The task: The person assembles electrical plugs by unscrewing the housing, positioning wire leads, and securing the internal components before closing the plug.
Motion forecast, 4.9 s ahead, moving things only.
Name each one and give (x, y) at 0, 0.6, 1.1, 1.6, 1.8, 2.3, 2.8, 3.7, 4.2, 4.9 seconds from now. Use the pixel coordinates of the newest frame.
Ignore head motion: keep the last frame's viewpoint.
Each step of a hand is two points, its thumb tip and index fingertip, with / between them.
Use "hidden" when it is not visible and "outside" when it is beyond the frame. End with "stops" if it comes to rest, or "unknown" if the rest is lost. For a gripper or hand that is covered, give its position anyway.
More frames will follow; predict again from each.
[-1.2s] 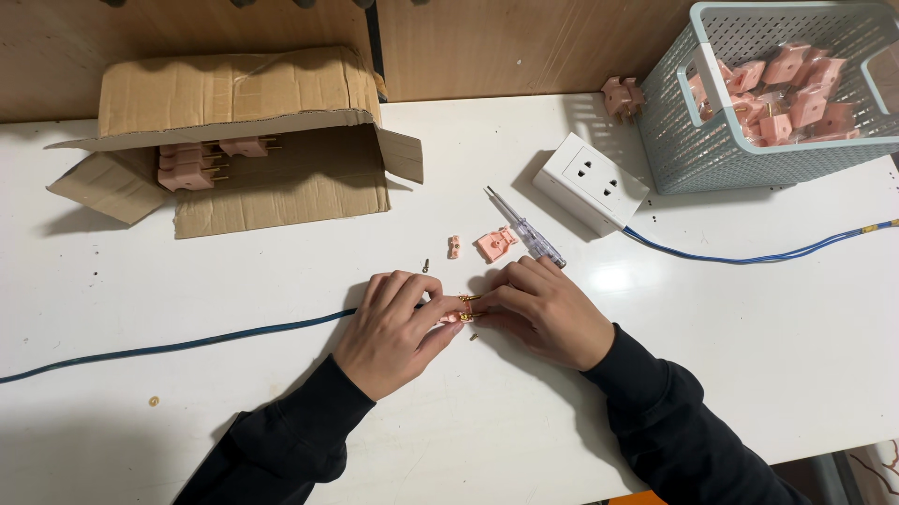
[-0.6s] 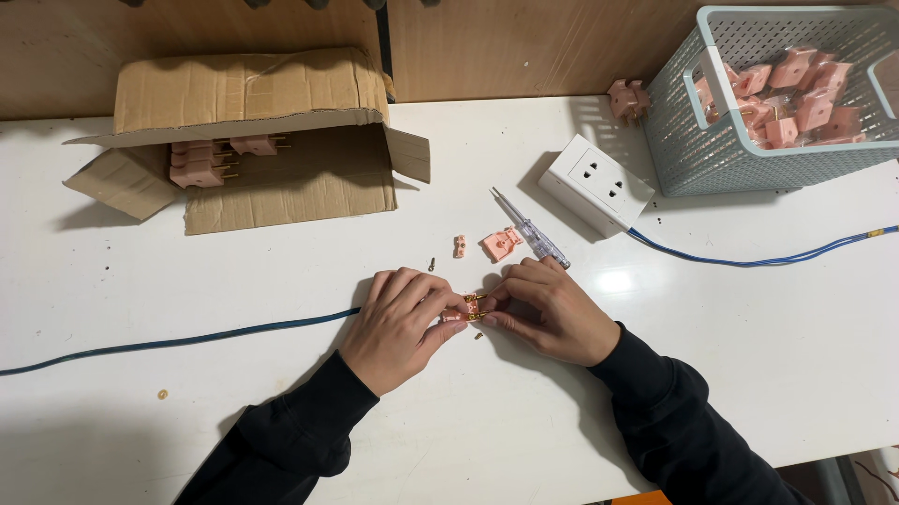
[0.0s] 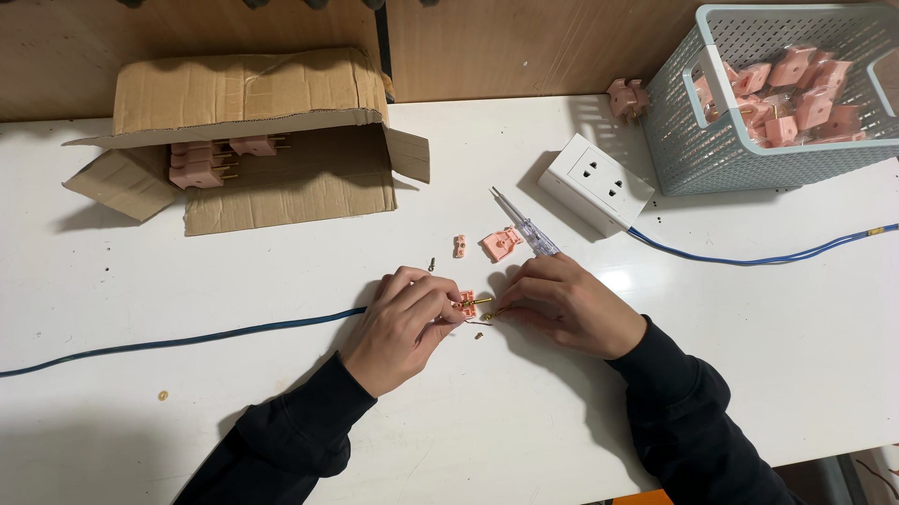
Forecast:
brass plug pin: (492, 316) (500, 308) (488, 312) (492, 295) (490, 294) (480, 297) (486, 294) (483, 299) (474, 296) (470, 291)
brass plug pin: (479, 300) (468, 283) (470, 285) (470, 287) (470, 291) (470, 292) (467, 292) (464, 290) (463, 287) hidden
small brass terminal clamp: (483, 317) (479, 322) (484, 315) (490, 308) (487, 302) (474, 306) (479, 301) (476, 304) (470, 302) (468, 298)
left hand: (455, 315)/(448, 326) (454, 297)/(447, 299) (454, 295)/(455, 294) (458, 299)/(459, 296) (467, 308)/(462, 302) (465, 307)/(465, 306) (465, 308)/(467, 301) (461, 304)/(467, 296) (459, 304)/(465, 296) (454, 302)/(466, 286)
right hand: (505, 317)/(502, 311) (513, 312)/(511, 304) (481, 323)/(487, 308) (494, 311)/(497, 304) (495, 307)/(495, 299) (478, 310)/(479, 302) (482, 305)/(486, 296) (482, 306)/(487, 298) (477, 307)/(481, 300) (469, 306)/(471, 298)

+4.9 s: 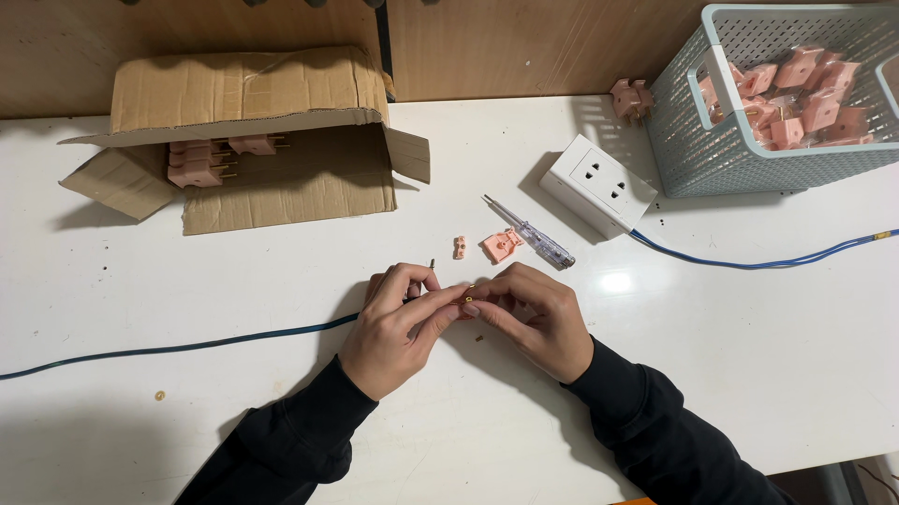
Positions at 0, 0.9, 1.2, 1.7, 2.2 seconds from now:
brass plug pin: (471, 293) (468, 295) (471, 295) (495, 294) (484, 299)
right hand: (469, 308)/(471, 300) (472, 304)/(475, 301) (480, 301)/(481, 300) (498, 299)/(499, 285) (503, 300)/(498, 295)

